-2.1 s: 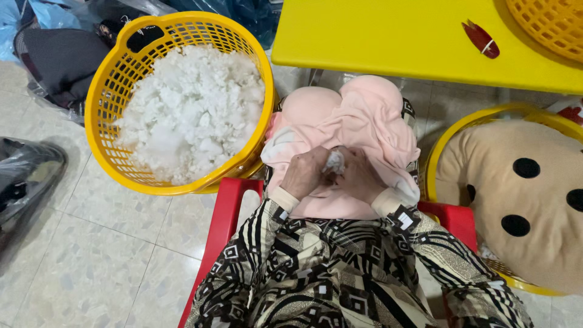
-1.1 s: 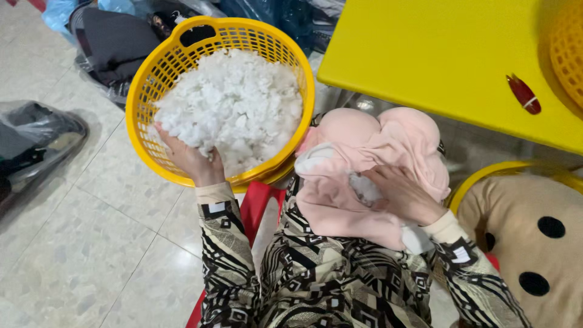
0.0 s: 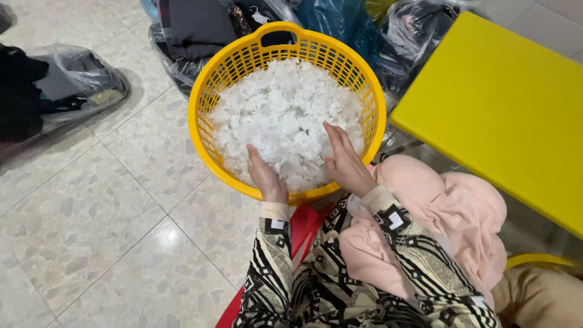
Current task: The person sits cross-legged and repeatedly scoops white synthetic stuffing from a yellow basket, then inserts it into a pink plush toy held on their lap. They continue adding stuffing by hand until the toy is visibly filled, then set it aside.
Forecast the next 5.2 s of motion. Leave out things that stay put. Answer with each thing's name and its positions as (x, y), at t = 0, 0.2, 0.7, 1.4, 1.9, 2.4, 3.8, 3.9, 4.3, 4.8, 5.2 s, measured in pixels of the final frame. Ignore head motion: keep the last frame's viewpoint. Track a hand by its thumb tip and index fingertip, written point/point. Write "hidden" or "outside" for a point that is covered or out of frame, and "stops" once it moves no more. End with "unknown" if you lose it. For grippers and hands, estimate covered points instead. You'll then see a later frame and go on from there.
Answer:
pink plush toy: (428, 223) (428, 223) (428, 223) (428, 223) (428, 223) (428, 223) (428, 223) (428, 223) (428, 223) (452, 219) (455, 221)
clump of white stuffing: (282, 153) (301, 147) (309, 151) (353, 145) (355, 149) (344, 136) (274, 109) (267, 86) hidden hidden hidden
left hand: (248, 147)/(261, 139) (292, 143)/(293, 136) (290, 132)/(303, 129) (278, 111)/(247, 95) (358, 162)/(347, 122) (345, 149)/(337, 120) (280, 120)/(275, 103) (269, 95)/(264, 73) (334, 123)/(329, 97) (405, 218)/(419, 204) (431, 229)/(431, 224)
right hand: (324, 161)/(325, 121) (307, 161)/(319, 122) (315, 158)/(315, 152) (346, 140)/(345, 131) (376, 142)/(365, 129) (363, 145)/(361, 126) (383, 148)/(378, 115) (409, 168)/(395, 133) (490, 241)/(490, 212) (460, 256)/(473, 231) (474, 253)/(475, 240)

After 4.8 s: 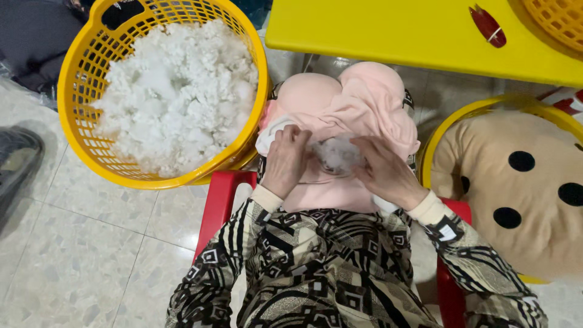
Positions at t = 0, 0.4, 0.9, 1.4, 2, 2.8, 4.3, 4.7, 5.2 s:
pink plush toy: (341, 135) (344, 136) (348, 133) (346, 138) (345, 139) (336, 150) stops
clump of white stuffing: (337, 153) (346, 155) (347, 150) (330, 160) (342, 161) (204, 127) (189, 95) (187, 117) (186, 125)
left hand: (304, 154)/(308, 135) (318, 155)/(317, 151) (331, 154)/(353, 136) (307, 162)/(317, 141) (324, 170)/(336, 151) (207, 137)/(207, 121) (36, 171)/(55, 129) (148, 127)/(109, 106) (59, 110)/(50, 97)
right hand: (356, 166)/(356, 139) (369, 157)/(364, 145) (349, 168)/(365, 132) (360, 165)/(351, 155) (333, 178)/(338, 140) (214, 140)/(203, 112) (206, 108)/(203, 101) (199, 131)/(185, 84) (218, 128)/(201, 89)

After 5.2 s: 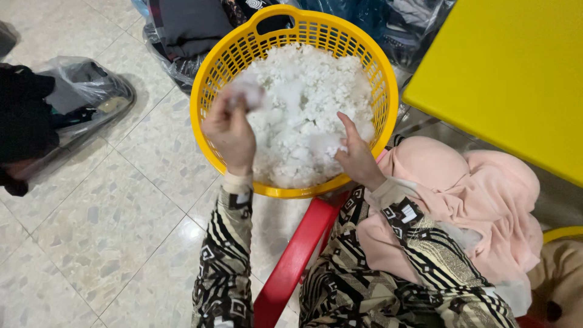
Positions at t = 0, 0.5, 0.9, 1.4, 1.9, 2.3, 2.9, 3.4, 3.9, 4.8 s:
pink plush toy: (454, 213) (454, 213) (454, 213) (454, 213) (454, 213) (454, 213) (454, 205) (453, 207) (461, 207) (436, 201)
clump of white stuffing: (326, 144) (340, 140) (321, 139) (366, 134) (358, 57) hidden hidden hidden hidden hidden
clump of white stuffing: hidden hidden hidden hidden hidden hidden (441, 223) (440, 224) (471, 233) outside
left hand: (240, 97)/(242, 85) (255, 87)/(245, 64) (307, 125)/(314, 119) (255, 103)/(241, 76) (286, 136)/(264, 104) (289, 140)/(263, 104) (405, 215)/(426, 189) (401, 240)/(409, 176) (411, 246)/(428, 183) (430, 226)/(442, 204)
right hand: (339, 153)/(340, 113) (349, 153)/(359, 108) (331, 149)/(336, 107) (350, 135)/(359, 106) (371, 50)/(368, 46) (353, 104)/(352, 63) (459, 235)/(463, 213) (454, 227)/(444, 207) (508, 246)/(510, 222) outside

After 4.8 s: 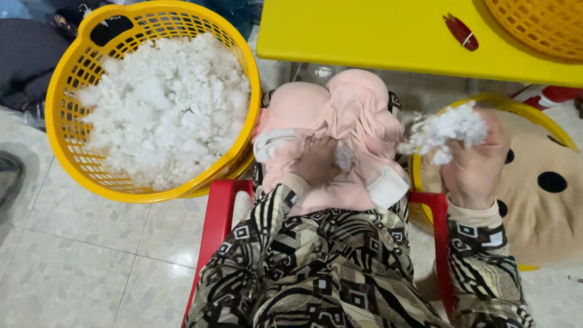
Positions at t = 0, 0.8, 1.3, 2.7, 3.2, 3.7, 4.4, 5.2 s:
pink plush toy: (332, 144) (327, 161) (327, 161) (327, 161) (327, 161) (327, 161) (346, 143) (366, 150)
clump of white stuffing: (448, 129) (193, 137) (162, 155) (229, 137) (237, 118) hidden hidden hidden
clump of white stuffing: hidden hidden hidden hidden hidden hidden (343, 160) (353, 167)
left hand: (336, 168)/(337, 145) (185, 133)/(178, 122) (165, 151)/(160, 146) (214, 134)/(222, 124) (66, 140)/(75, 130) (167, 156)/(133, 145) (311, 163)/(309, 136) (340, 170)/(345, 156)
right hand: (448, 134)/(465, 116) (225, 137)/(208, 119) (206, 81)/(205, 74) (231, 135)/(228, 130) (231, 112)/(231, 109) (173, 79)/(167, 37) (381, 156)/(370, 139) (352, 187)/(354, 144)

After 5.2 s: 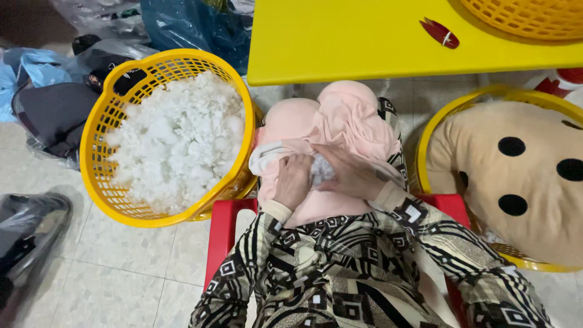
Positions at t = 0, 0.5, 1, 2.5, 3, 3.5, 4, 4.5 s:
pink plush toy: (326, 150) (327, 146) (321, 154) (273, 169) stops
clump of white stuffing: (320, 169) (297, 150) (184, 124) (155, 168) (158, 185) (159, 165) (136, 172) outside
left hand: (312, 174)/(313, 160) (286, 145)/(287, 142) (141, 120)/(171, 107) (153, 171)/(155, 166) (144, 172)/(148, 180) (148, 164)/(152, 151) (115, 170)/(118, 164) outside
right hand: (321, 187)/(317, 147) (331, 164)/(328, 160) (321, 188)/(323, 157) (165, 147)/(146, 147) (147, 121)/(127, 89) (160, 176)/(141, 153) (158, 177)/(146, 175) (178, 170)/(173, 168)

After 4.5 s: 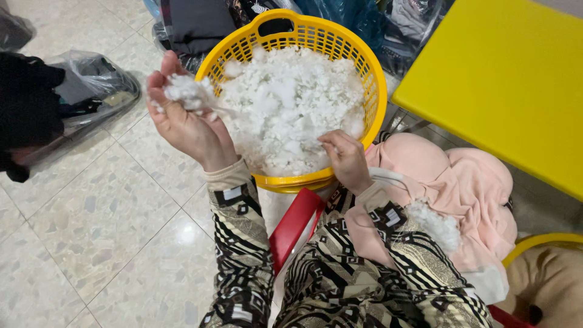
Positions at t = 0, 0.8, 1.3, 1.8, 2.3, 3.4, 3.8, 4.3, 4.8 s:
pink plush toy: (434, 205) (434, 205) (434, 205) (434, 205) (434, 205) (441, 199) (438, 196) (452, 200) (453, 207)
clump of white stuffing: (191, 94) (346, 142) (334, 140) (239, 112) (241, 59) hidden hidden hidden hidden
clump of white stuffing: hidden hidden hidden hidden hidden (422, 213) (455, 218) (476, 229) (443, 200)
left hand: (156, 95)/(164, 77) (283, 127)/(261, 93) (323, 135)/(322, 133) (238, 105)/(240, 104) (233, 75)/(232, 63) (384, 240)/(398, 185) (387, 233)/(397, 182) (464, 245)/(508, 202) (442, 197)/(453, 190)
right hand: (325, 143)/(321, 139) (347, 130)/(341, 127) (344, 137)/(345, 129) (358, 40)/(361, 29) (360, 155)/(355, 121) (437, 231)/(434, 207) (487, 229)/(490, 216) (477, 232)/(500, 210) (444, 223)/(471, 190)

